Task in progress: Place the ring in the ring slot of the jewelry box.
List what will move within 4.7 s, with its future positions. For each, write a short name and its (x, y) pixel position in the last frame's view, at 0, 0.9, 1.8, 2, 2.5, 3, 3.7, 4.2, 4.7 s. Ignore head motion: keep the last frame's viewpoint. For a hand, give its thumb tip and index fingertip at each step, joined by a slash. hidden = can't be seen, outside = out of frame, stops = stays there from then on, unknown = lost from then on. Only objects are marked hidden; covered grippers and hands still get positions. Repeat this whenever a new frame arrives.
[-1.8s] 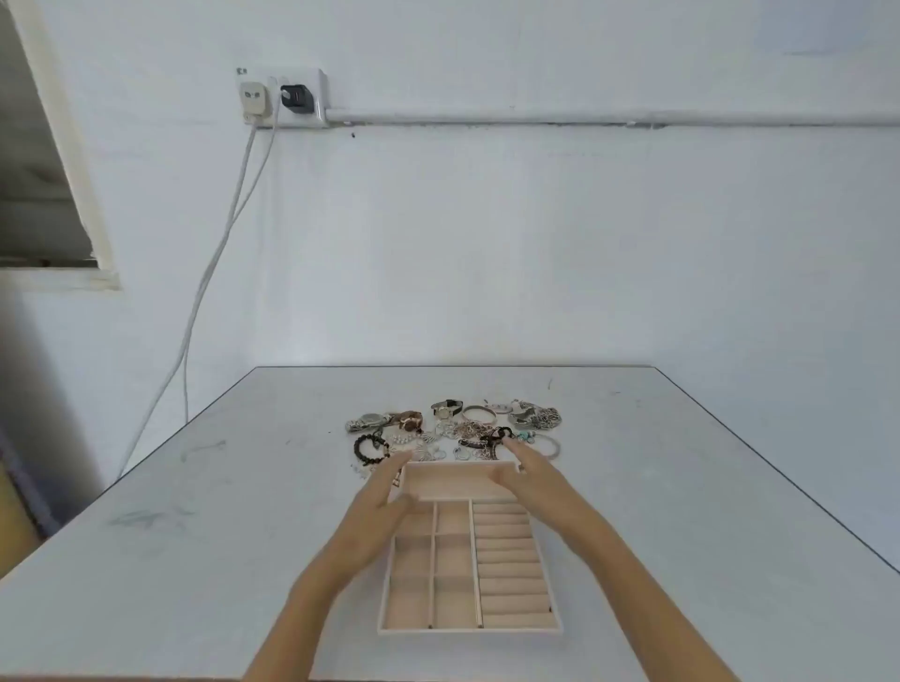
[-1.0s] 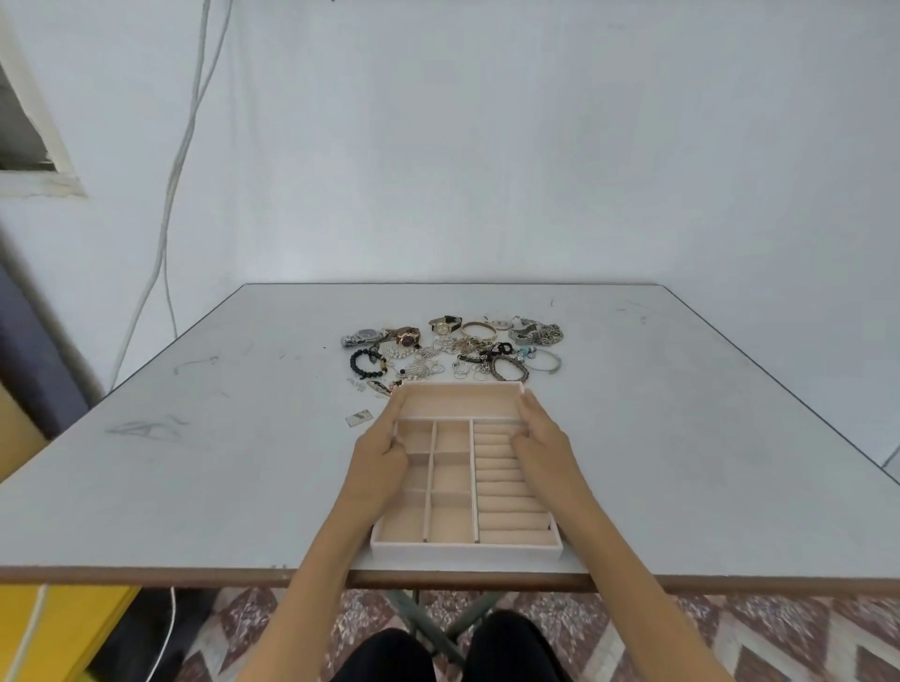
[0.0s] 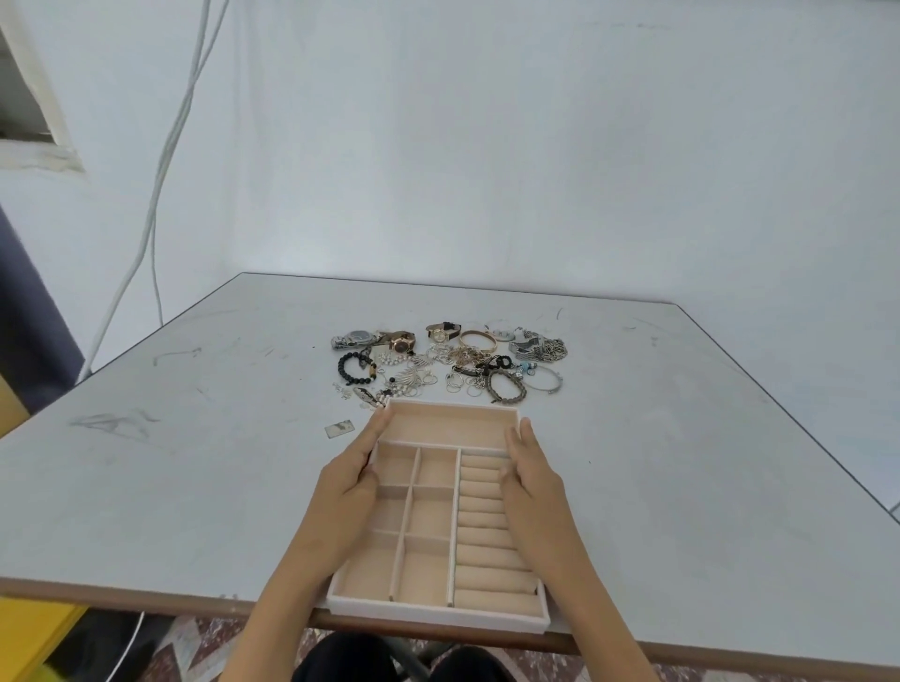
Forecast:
small thin ring: hidden hidden (469, 381) (469, 381) (469, 382) (469, 382) (499, 453) (500, 464) (503, 466)
small thin ring: hidden hidden hidden hidden (459, 381) (458, 378) (459, 419) (455, 420) (453, 425)
left hand: (365, 470)/(392, 406) (430, 369)/(430, 373) (457, 384)/(469, 365) (461, 376)/(474, 359) (458, 379)/(454, 367) (452, 377)/(452, 377) (455, 422)/(459, 413) (450, 423)/(452, 411) (447, 427)/(451, 413)
right hand: (510, 465)/(510, 417) (475, 391)/(471, 376) (472, 391)/(470, 380) (470, 388)/(468, 380) (473, 388)/(469, 380) (471, 389)/(474, 384) (502, 454)/(507, 449) (500, 462)/(498, 458) (507, 452)/(508, 439)

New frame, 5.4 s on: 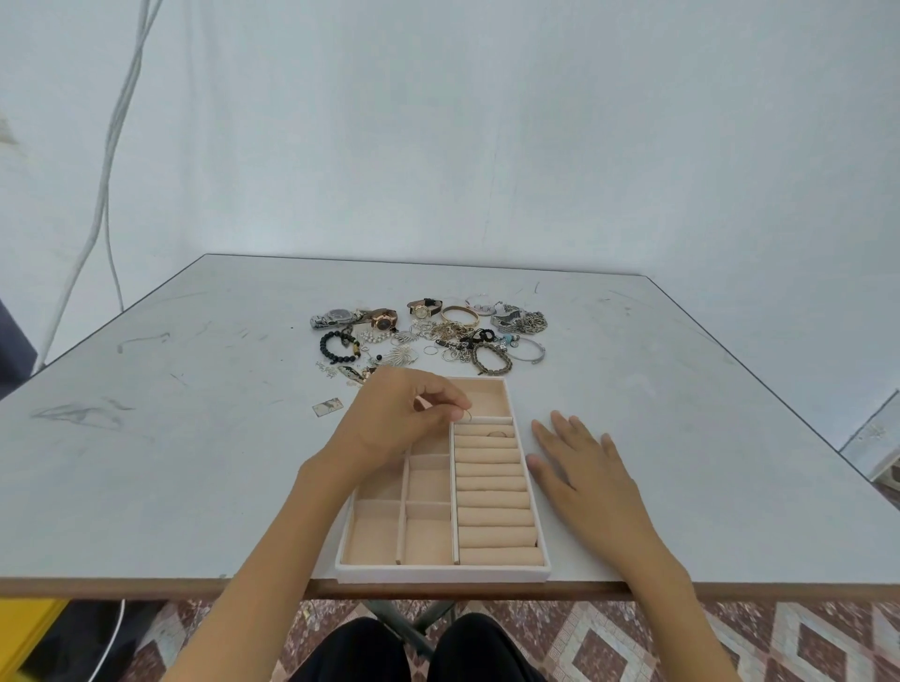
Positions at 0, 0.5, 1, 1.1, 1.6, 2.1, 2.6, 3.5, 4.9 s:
small thin ring: (464, 415) (470, 428) stops
small thin ring: hidden hidden hidden hidden hidden hidden hidden (439, 335) (491, 442)
thin silver ring: hidden hidden hidden hidden hidden hidden hidden (431, 345) (451, 401)
left hand: (460, 411)/(470, 404) (471, 418)/(478, 419) (457, 413)/(480, 418) (456, 406)/(479, 401) (462, 417)/(477, 406) (438, 377)/(450, 372) (423, 337)/(422, 335) (432, 345)/(429, 338) (451, 396)/(448, 390)
right hand: (532, 453)/(533, 415) (532, 450)/(534, 411) (532, 450)/(534, 411) (532, 450)/(534, 411) (531, 450)/(533, 411) (536, 432)/(531, 415) (457, 331)/(440, 328) (445, 338)/(436, 329) (490, 438)/(490, 433)

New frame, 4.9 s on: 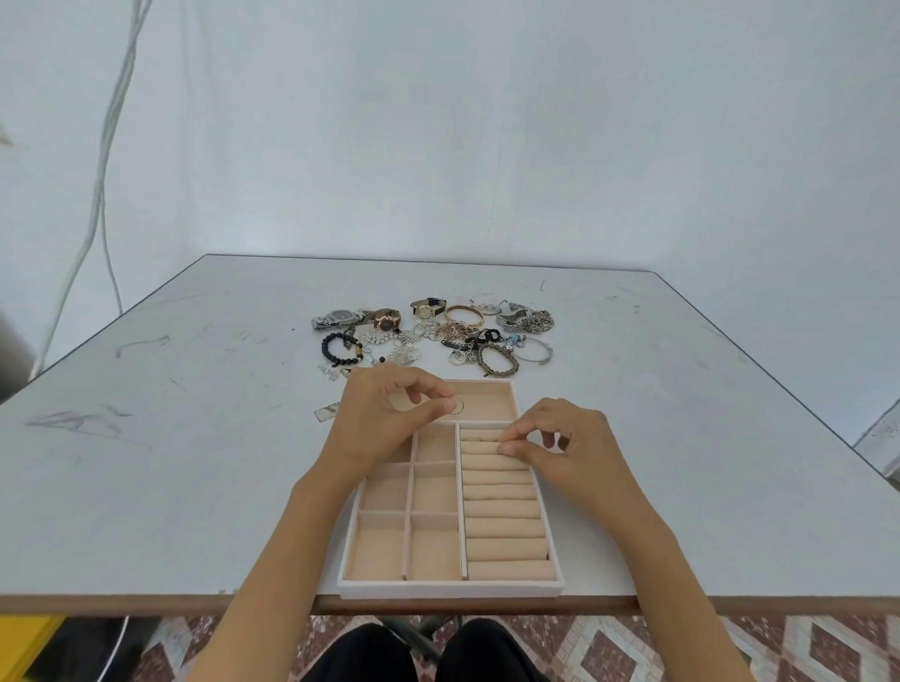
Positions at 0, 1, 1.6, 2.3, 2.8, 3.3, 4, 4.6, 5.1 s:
thin silver ring: (457, 406) (459, 414) (483, 447) stops
left hand: (457, 401)/(454, 395) (466, 407)/(462, 392) (495, 442)/(488, 434) (476, 442)/(482, 442) (472, 442)/(485, 449) (443, 417)/(465, 419) (391, 367)/(400, 367) (387, 359)/(390, 359) (397, 367)/(398, 363)
right hand: (498, 444)/(497, 439) (504, 433)/(502, 418) (541, 445)/(541, 409) (540, 447)/(542, 408) (540, 446)/(542, 407) (539, 445)/(541, 408) (408, 371)/(408, 364) (412, 374)/(400, 369) (413, 375)/(410, 364)

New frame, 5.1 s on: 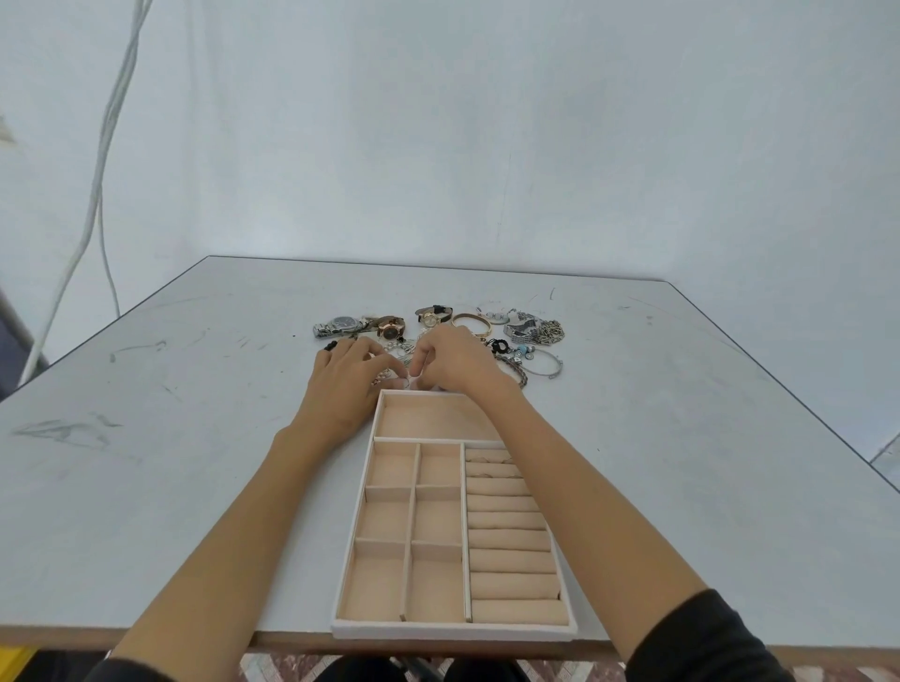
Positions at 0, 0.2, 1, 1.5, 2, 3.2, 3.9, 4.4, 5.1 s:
thin silver ring: (399, 382) (401, 381) (491, 486) (487, 493) stops
thin silver ring: (412, 381) (412, 379) (546, 474) (544, 475) (540, 475) (524, 482) (512, 489) stops
left hand: (400, 378)/(401, 374) (398, 376)/(400, 373) (501, 477)/(494, 465) (500, 483)/(490, 479) (498, 480)/(500, 470) (352, 450)/(363, 406) (350, 449)/(358, 406) (351, 449)/(359, 406) (353, 445)/(359, 413)
right hand: (416, 388)/(413, 376) (418, 387)/(417, 376) (548, 471)/(558, 472) (549, 472)/(555, 471) (542, 474)/(549, 474) (525, 478)/(531, 479) (519, 483)/(504, 492) (502, 486)/(509, 477) (510, 484)/(518, 474)

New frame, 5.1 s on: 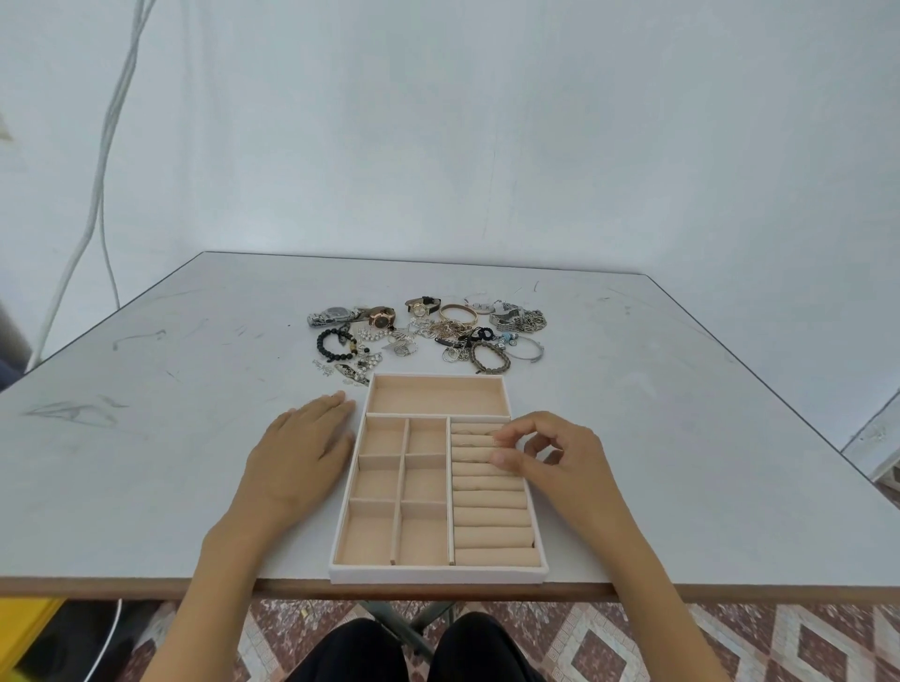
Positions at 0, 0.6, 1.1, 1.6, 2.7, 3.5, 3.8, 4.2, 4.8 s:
small silver ring: hidden hidden hidden (407, 350) (467, 346) (499, 456) (496, 467) (489, 473) (491, 474)
small silver ring: hidden hidden hidden (400, 351) (419, 342) (420, 419) stops
left hand: (346, 421)/(352, 394) (389, 348)/(396, 344) (393, 345)/(396, 345) (395, 346)/(399, 346) (413, 341)/(411, 331) (426, 421)/(420, 405) stops
right hand: (491, 451)/(498, 441) (463, 350)/(455, 347) (432, 349)/(412, 344) (407, 352)/(404, 344) (471, 344)/(471, 339) (503, 457)/(497, 452) (498, 466)/(493, 461) (501, 464)/(490, 469) (522, 471)/(497, 474)

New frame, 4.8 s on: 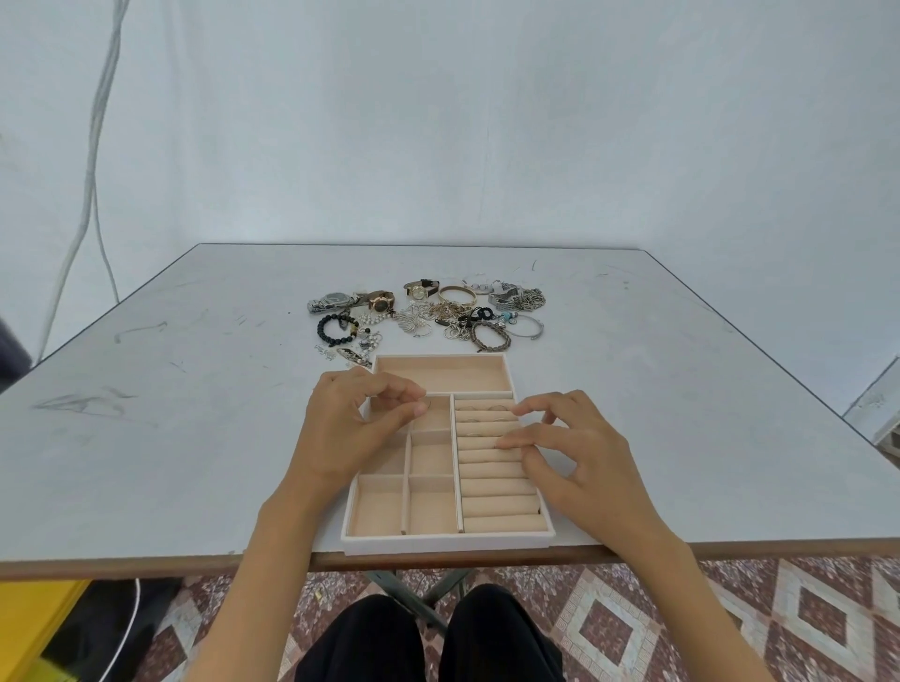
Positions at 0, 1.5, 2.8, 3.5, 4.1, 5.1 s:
small silver ring: (425, 404) (474, 444) stops
left hand: (430, 399)/(428, 381) (469, 429)/(481, 430) (348, 322)/(362, 317) (380, 334)/(384, 322) (372, 336)/(381, 312) (384, 336)/(385, 331)
right hand: (526, 442)/(502, 447) (533, 424)/(527, 388) (531, 425)/(525, 391) (409, 307)/(398, 309) (399, 311)/(400, 307) (413, 331)/(417, 327)

